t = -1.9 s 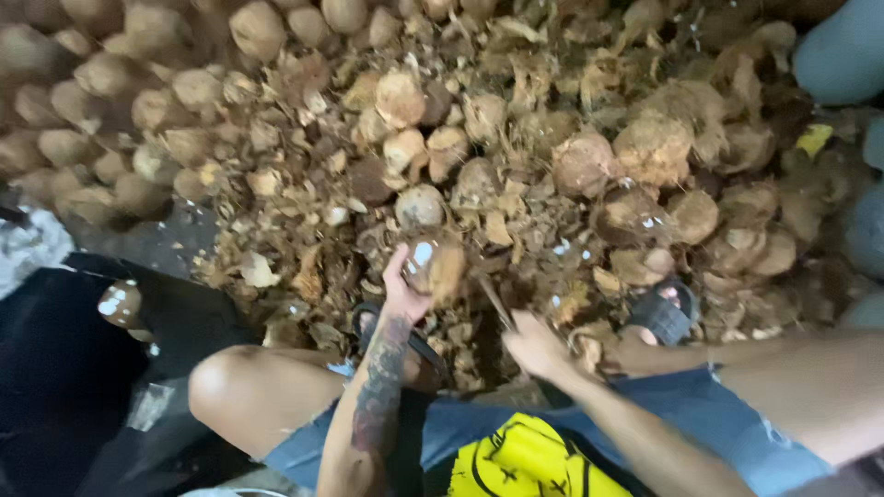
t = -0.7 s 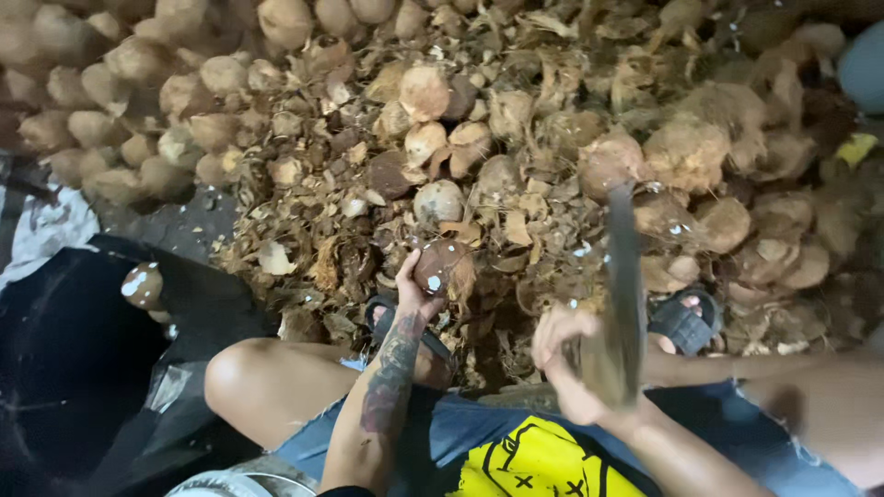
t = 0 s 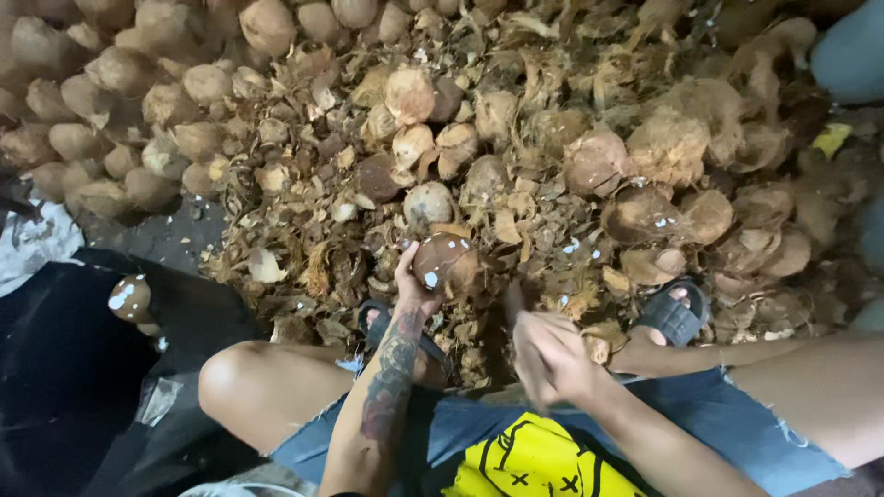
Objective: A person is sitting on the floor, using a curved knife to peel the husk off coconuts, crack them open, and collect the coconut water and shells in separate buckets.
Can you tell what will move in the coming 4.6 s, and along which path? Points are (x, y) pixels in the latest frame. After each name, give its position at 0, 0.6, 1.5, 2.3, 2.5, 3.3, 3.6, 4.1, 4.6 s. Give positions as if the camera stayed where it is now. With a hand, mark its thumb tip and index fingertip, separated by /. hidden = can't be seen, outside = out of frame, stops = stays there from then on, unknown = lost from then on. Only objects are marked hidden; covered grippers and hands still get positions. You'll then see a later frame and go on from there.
curved knife with black handle: (530, 352) (525, 325) (495, 315) (603, 389) (533, 314) (559, 336) (527, 316) (512, 314) (557, 386)
left hand: (418, 249)/(436, 249) (422, 252)/(434, 249) (421, 250)/(442, 255) (428, 254)/(443, 254) (425, 248)/(441, 252) (432, 256)/(448, 262) (415, 248)/(435, 247) (439, 257)/(447, 259) (422, 253)/(447, 250)
right hand: (530, 354)/(522, 364) (504, 328)/(503, 325) (506, 354)/(508, 340) (528, 349)/(538, 365) (525, 348)/(530, 358) (529, 328)/(530, 331) (527, 349)/(522, 352) (510, 335)/(513, 317) (516, 371)/(521, 377)

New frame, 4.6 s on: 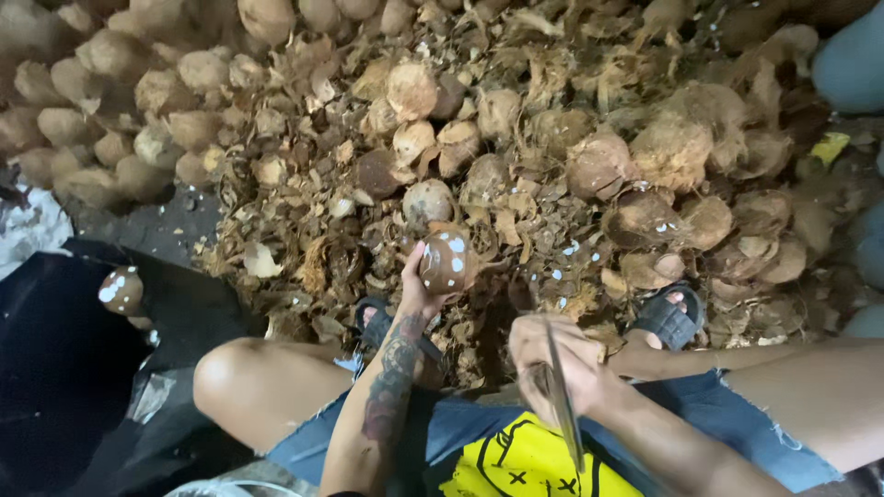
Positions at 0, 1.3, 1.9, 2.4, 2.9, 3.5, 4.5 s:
curved knife with black handle: (561, 393) (509, 308) (496, 298) (566, 390) (591, 353) (573, 333) (523, 314)
right hand: (520, 377)/(523, 383) (513, 352)/(513, 344) (502, 345)/(505, 331) (533, 346)/(532, 358) (517, 337)/(519, 352) (528, 350)/(529, 359) (514, 343)/(526, 379)

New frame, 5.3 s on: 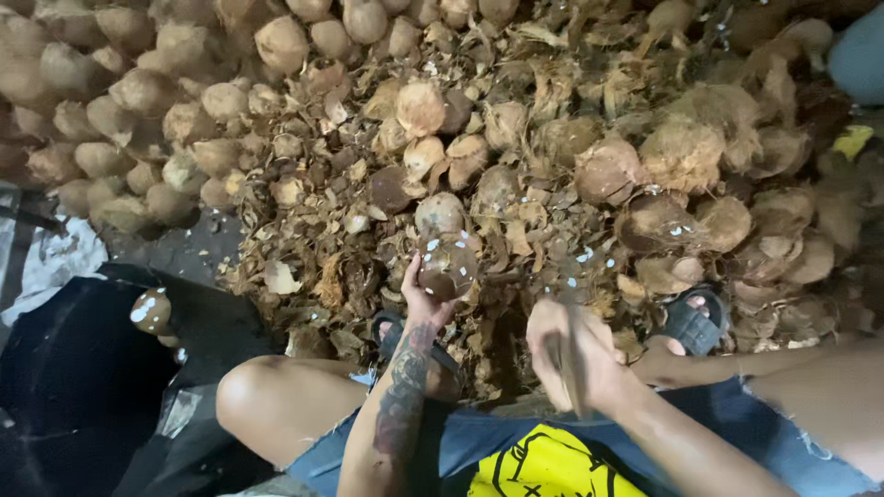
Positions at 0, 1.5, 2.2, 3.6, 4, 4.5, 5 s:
curved knife with black handle: (570, 356) (527, 309) (536, 289) (532, 313) (552, 317) (541, 384) (563, 329)
brown coconut with white patches: (447, 268) (442, 267) (521, 258) (456, 275) (448, 269) (464, 280) (468, 278)
left hand: (420, 258)/(440, 260) (411, 255)/(437, 254) (512, 240)/(498, 235) (430, 250)/(454, 247) (420, 244)/(440, 246) (440, 260)/(465, 265) (444, 255)/(465, 260)
right hand: (533, 349)/(529, 353) (532, 348)/(535, 346) (536, 331)/(541, 330) (548, 359)/(547, 349) (548, 347)/(553, 357) (543, 388)/(548, 370) (555, 347)/(559, 365)

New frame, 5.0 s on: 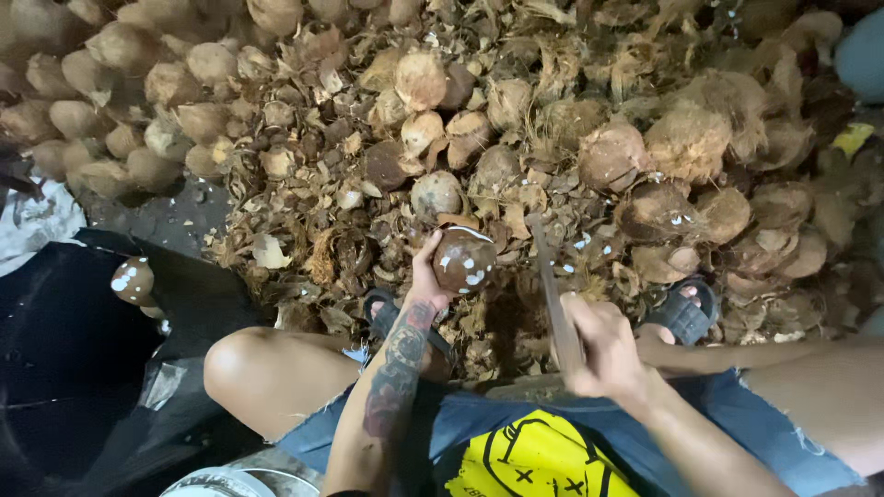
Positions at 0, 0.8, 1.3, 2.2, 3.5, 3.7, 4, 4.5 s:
curved knife with black handle: (559, 315) (515, 319) (525, 365) (528, 304) (501, 355) (512, 310) (530, 295) (506, 315)
brown coconut with white patches: (463, 260) (448, 255) (459, 261) (460, 260) (471, 266) (463, 269) (464, 259) (458, 242)
left hand: (439, 236)/(460, 242) (422, 240)/(443, 241) (443, 232)/(458, 238) (445, 238)/(456, 242) (458, 230)/(468, 241) (452, 237)/(462, 248) (446, 236)/(458, 247) (435, 229)/(454, 241)
right hand: (550, 332)/(554, 350) (530, 363)/(528, 348) (533, 367)/(530, 354) (528, 358)/(529, 337) (528, 365)/(516, 336) (529, 349)/(527, 322) (530, 342)/(531, 338) (529, 352)/(523, 316)

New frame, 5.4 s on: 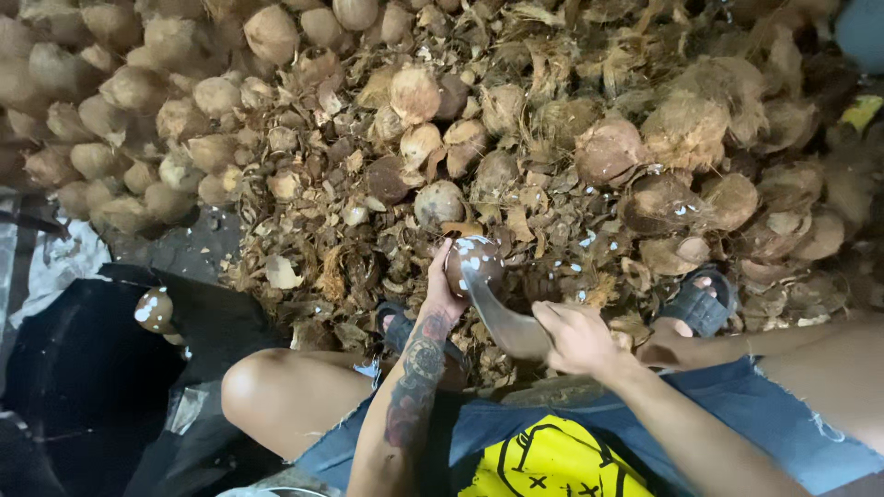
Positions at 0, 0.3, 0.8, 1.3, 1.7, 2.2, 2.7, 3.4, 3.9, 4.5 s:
curved knife with black handle: (511, 329) (508, 320) (542, 225) (551, 230) (551, 230) (551, 230) (551, 230) (551, 230) (551, 230) (537, 220)
brown coconut with white patches: (474, 265) (468, 262) (462, 264) (459, 259) (333, 232) (103, 348) (201, 315) (157, 318) stops
left hand: (452, 238)/(474, 252) (447, 234)/(465, 244) (446, 242)/(460, 253) (439, 232)/(447, 234) (280, 246)/(292, 236) (172, 430)/(189, 440) (176, 438)/(192, 441) (167, 448)/(179, 451) (168, 463)/(169, 469) (109, 325)/(102, 335)
right hand: (551, 343)/(532, 318) (547, 340)/(534, 321) (543, 267)/(560, 246) (490, 236)/(495, 221) (339, 201)/(346, 203) (138, 359)/(93, 320) (223, 322)/(197, 307) (257, 248)/(235, 242) (567, 236)/(569, 236) (562, 274)/(564, 244)

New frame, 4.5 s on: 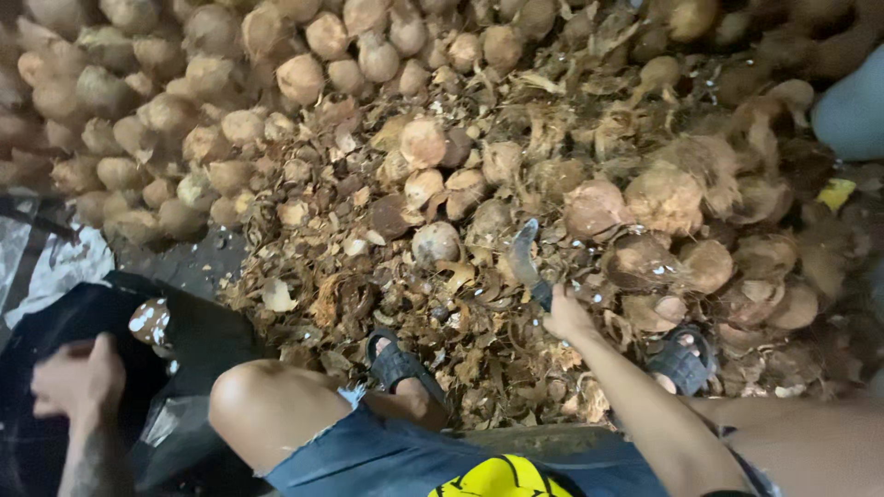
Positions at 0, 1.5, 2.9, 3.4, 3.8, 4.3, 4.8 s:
curved knife with black handle: (532, 273) outside (514, 336) (517, 334) (535, 360) (529, 250) (526, 239)
tan fibrous coconut: (594, 210) (593, 208) (456, 299) (457, 303) (452, 303) (444, 292) (446, 285)
left hand: (108, 333)/(100, 342) (586, 242)/(579, 192) (428, 275)/(462, 291) (428, 273)/(464, 289) (419, 277)/(459, 293) (412, 271)/(460, 277) (423, 274)/(464, 272)
right hand: (552, 327)/(556, 299) (836, 199)/(857, 216) (523, 373)/(528, 380) (524, 374)/(532, 377) (517, 374)/(515, 360) (527, 292)/(542, 276) (517, 267)/(522, 256)

